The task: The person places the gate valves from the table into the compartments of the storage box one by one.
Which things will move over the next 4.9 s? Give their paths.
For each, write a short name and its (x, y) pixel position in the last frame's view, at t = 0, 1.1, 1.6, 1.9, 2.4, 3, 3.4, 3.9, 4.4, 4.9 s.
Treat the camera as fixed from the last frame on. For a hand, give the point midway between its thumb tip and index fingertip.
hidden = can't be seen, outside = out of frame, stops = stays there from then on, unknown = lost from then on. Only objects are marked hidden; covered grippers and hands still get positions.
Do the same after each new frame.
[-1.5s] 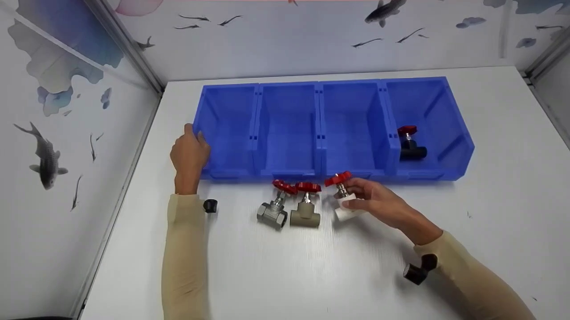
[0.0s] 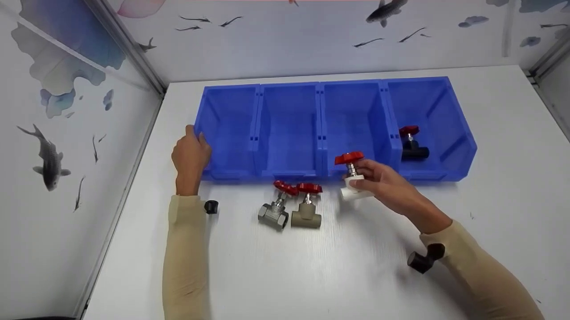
white gate valve with red handwheel: (354, 178) (354, 164) (354, 158) (352, 156) (351, 151) (350, 145) (349, 143) stops
right hand: (352, 176) (352, 163) (352, 158) (352, 154) (350, 150) (350, 143) (349, 143) stops

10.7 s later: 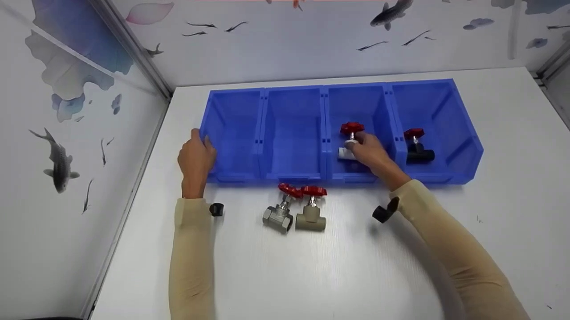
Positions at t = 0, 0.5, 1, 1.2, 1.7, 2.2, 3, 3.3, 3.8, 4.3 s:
right hand: (354, 140) (356, 137) (356, 137) (359, 134) (374, 126) (391, 120) (396, 128) stops

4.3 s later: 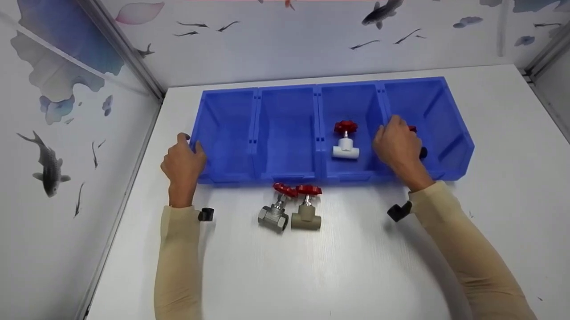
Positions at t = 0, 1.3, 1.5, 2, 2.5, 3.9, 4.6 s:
left hand: (199, 142) (237, 156) (253, 164) (284, 187) (299, 198) (322, 213) (322, 210)

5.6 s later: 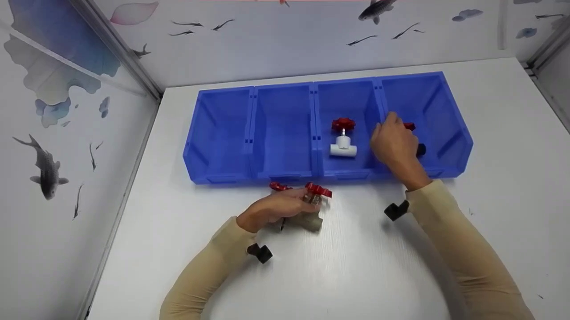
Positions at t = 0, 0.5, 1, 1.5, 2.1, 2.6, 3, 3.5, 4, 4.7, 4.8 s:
tan gate valve with red handwheel: (312, 209) (309, 206) (307, 202) (302, 193) (297, 183) (294, 177) (292, 172) (291, 164) (290, 160) (289, 154) (288, 154)
left hand: (325, 200) (320, 201) (317, 202) (311, 191) (306, 179) (301, 173) (300, 169) (298, 162) (297, 155) (296, 150) (296, 150)

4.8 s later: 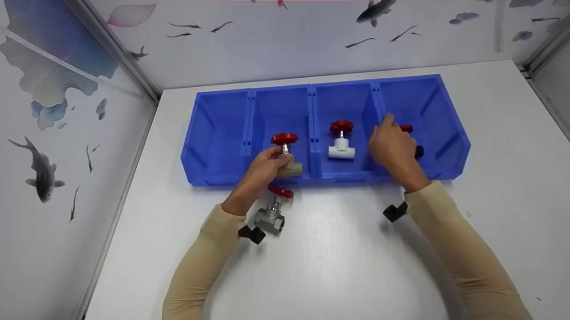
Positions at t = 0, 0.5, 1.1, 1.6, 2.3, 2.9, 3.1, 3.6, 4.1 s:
tan gate valve with red handwheel: (286, 156) (287, 152) (288, 149) (289, 146) stops

